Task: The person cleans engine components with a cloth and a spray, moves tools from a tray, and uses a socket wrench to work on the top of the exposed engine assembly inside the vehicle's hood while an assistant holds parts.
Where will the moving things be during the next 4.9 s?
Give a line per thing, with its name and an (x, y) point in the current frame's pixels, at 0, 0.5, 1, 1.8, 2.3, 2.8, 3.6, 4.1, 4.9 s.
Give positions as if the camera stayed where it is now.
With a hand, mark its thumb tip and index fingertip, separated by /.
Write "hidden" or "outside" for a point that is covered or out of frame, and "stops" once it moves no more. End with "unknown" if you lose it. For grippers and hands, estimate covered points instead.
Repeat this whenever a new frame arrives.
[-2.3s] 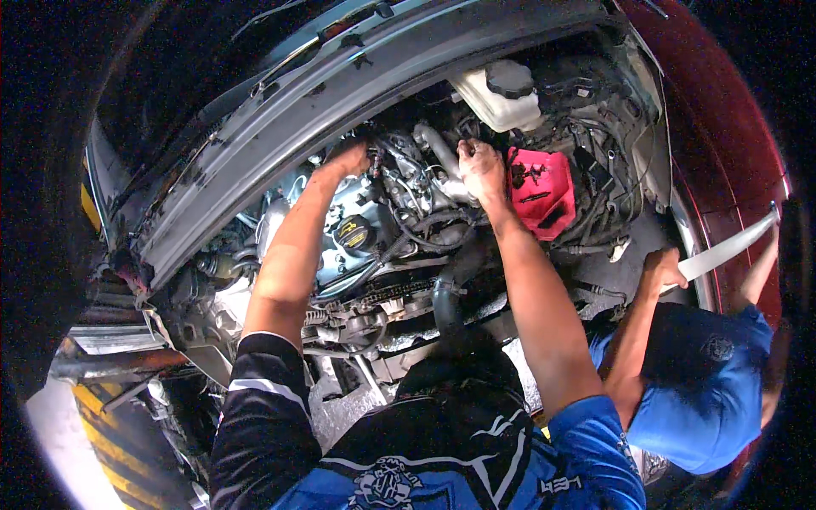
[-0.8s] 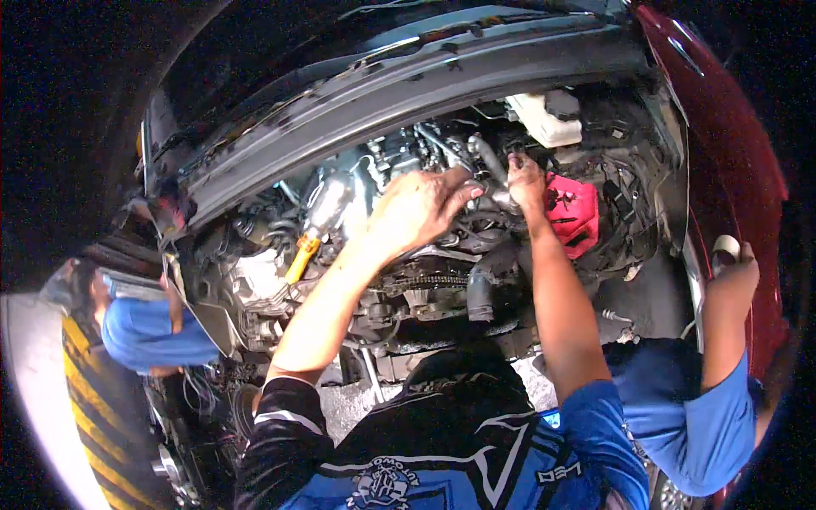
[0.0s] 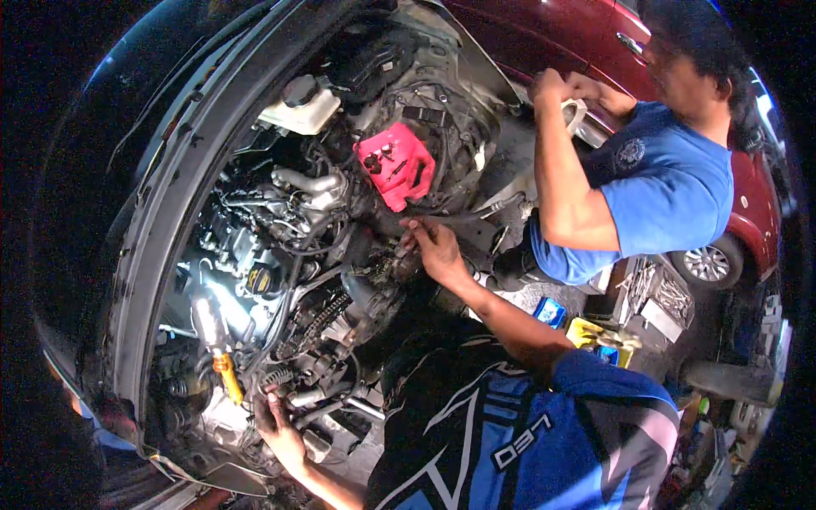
roll of masking tape: (573, 115) (573, 115) (573, 115) (573, 115) (382, 166) (379, 166) (285, 295) (277, 370) (233, 444)
thin bent metal pipe: (269, 398) (266, 366) (270, 383) (277, 408) (280, 418) (284, 415) (241, 357) (249, 367) (227, 410)
left hand: (269, 397)/(276, 392) (275, 377)/(275, 365) (281, 389)/(275, 379) (286, 413)/(279, 401) (291, 425)/(283, 415) (292, 424)/(282, 415) (255, 346)/(253, 343) (266, 368)/(260, 364) (241, 396)/(244, 392)
right hand: (409, 229)/(405, 228) (432, 218)/(425, 226) (403, 256)/(406, 263) (408, 195)/(405, 193) (383, 184)/(385, 171) (368, 158)/(383, 158) (326, 313)/(316, 302) (333, 355)/(316, 348) (304, 381)/(294, 372)

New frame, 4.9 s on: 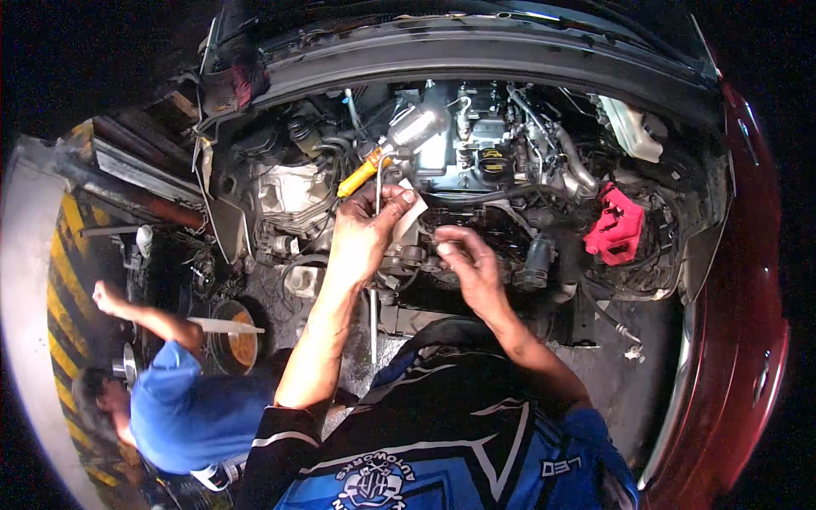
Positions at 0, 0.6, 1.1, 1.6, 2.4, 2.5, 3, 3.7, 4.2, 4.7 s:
roll of masking tape: (407, 215) (407, 230) (431, 252) (429, 236) (428, 256) (421, 255) (433, 267) (616, 210) (616, 226) (616, 226)
thin bent metal pipe: (379, 189) (365, 213) (404, 233) (406, 253) (423, 234) (413, 234) (428, 239) (416, 225) (510, 257) (488, 348)
left hand: (410, 197)/(409, 198) (392, 216)/(392, 218) (397, 250)/(398, 256) (419, 253)/(411, 244) (418, 254)/(410, 240) (414, 253)/(405, 244) (427, 256)/(421, 257) (426, 224)/(425, 221) (506, 264)/(498, 268) (491, 347)/(490, 341)
right hand: (444, 251)/(439, 236) (415, 224)/(419, 213) (431, 245)/(431, 234) (424, 232)/(440, 237) (421, 248)/(428, 233) (422, 252)/(430, 231) (436, 271)/(444, 258) (613, 207)/(617, 200) (516, 294)/(535, 264) (482, 362)/(494, 348)

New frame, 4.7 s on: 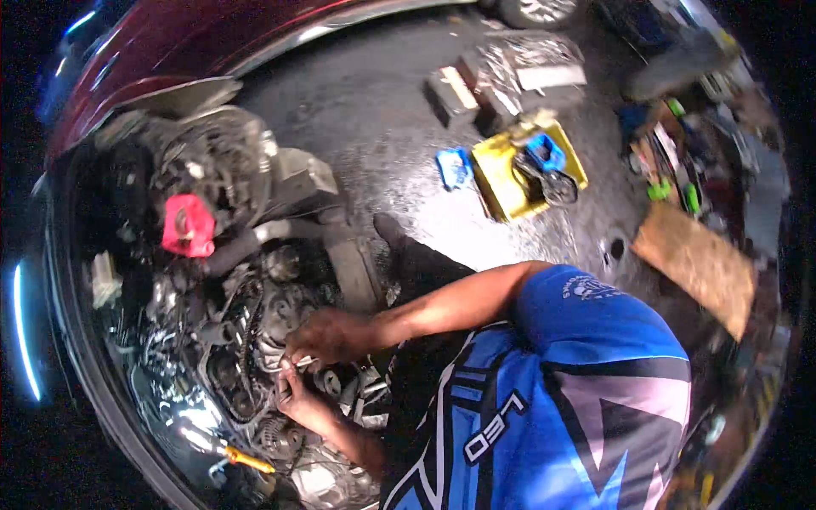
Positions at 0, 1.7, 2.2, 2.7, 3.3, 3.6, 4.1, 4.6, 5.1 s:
left hand: (284, 363)/(290, 353) (459, 291)/(443, 298) (482, 360)/(476, 356) (449, 367)/(445, 365) (427, 396)/(430, 385) (418, 381)/(426, 376) (372, 378)/(379, 378) (342, 268)/(344, 275) (337, 123)/(337, 135)
right hand: (298, 369)/(284, 358) (570, 200)/(570, 203) (499, 193)/(495, 194) (393, 221)/(396, 221) (204, 328)/(222, 329) (191, 302)/(205, 306) (432, 208)/(437, 206) (511, 218)/(507, 221) (525, 160)/(519, 164)

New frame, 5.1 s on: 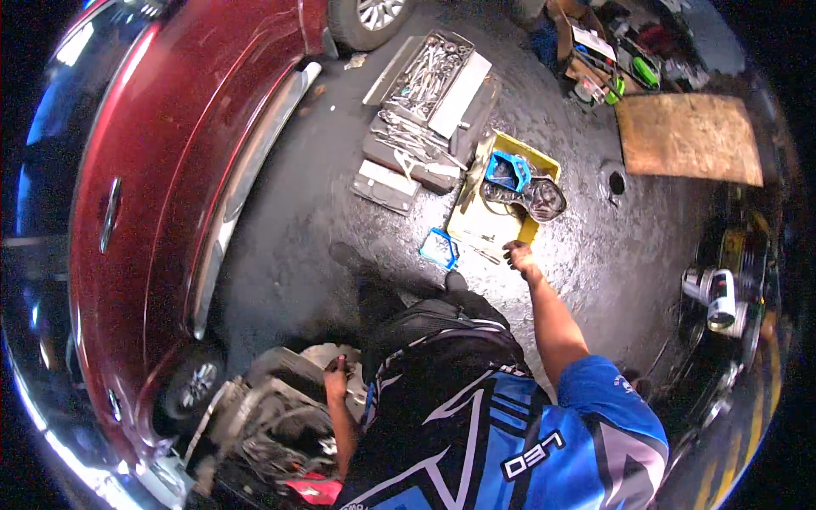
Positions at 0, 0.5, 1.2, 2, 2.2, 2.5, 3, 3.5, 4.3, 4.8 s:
long metal socket: hidden hidden hidden (388, 96) (407, 118) (482, 190) hidden hidden hidden (550, 475)
left hand: (342, 356)/(349, 359) (264, 279)/(265, 281) (383, 107)/(378, 108) (390, 103)/(389, 101) (413, 125)/(414, 124) (493, 192)/(491, 198) (496, 288)/(487, 274) (602, 375)/(596, 361) (540, 414)/(540, 407) (547, 479)/(546, 471)
right hand: (507, 245)/(503, 249) (444, 249)/(441, 255) (400, 284)/(402, 293) (325, 282)/(319, 287) (348, 303)/(344, 308) (404, 381)/(403, 376) (460, 413)/(458, 404) outside outside outside

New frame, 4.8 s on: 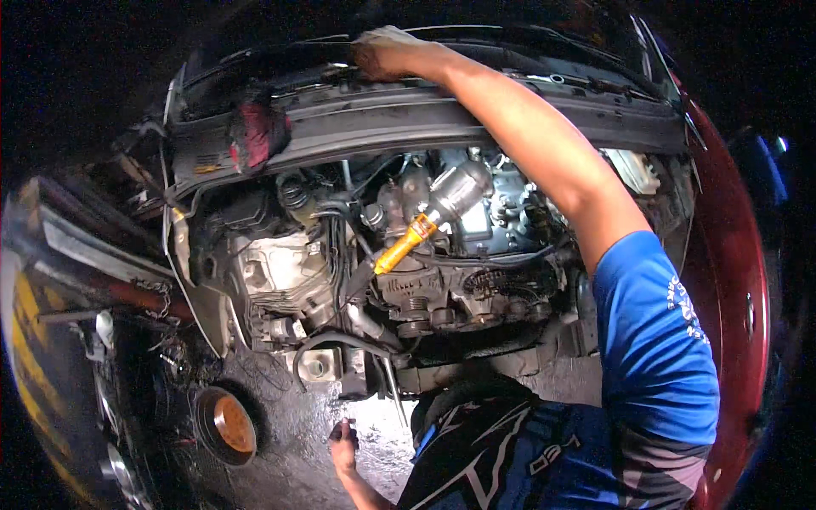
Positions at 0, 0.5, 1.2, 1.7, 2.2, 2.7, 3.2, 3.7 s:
work light with orange handle: (432, 217) (432, 217) (432, 217) (432, 217) (430, 213) (405, 203) (378, 180) (390, 171)
ratchet wrench with yellow handle: (361, 66) (531, 245) (568, 342) (590, 328) (602, 292) (583, 291) (580, 311) (586, 329)
long metal socket: (347, 427) (386, 359) (551, 345) (537, 325) (560, 265) (542, 264) (541, 283) (551, 299)
left hand: (345, 421)/(355, 425) (407, 354)/(403, 337) (557, 351)/(569, 322) (462, 268)/(447, 245) (431, 231)/(407, 213) (405, 221)/(388, 215) (386, 186)/(364, 184) (391, 176)/(373, 175)
right hand: (361, 68)/(359, 57) (538, 254)/(510, 237) (570, 342)/(551, 327) (572, 333)/(567, 312) (594, 276)/(588, 267) (578, 271)/(573, 263) (575, 290)/(570, 281) (584, 307)/(580, 298)

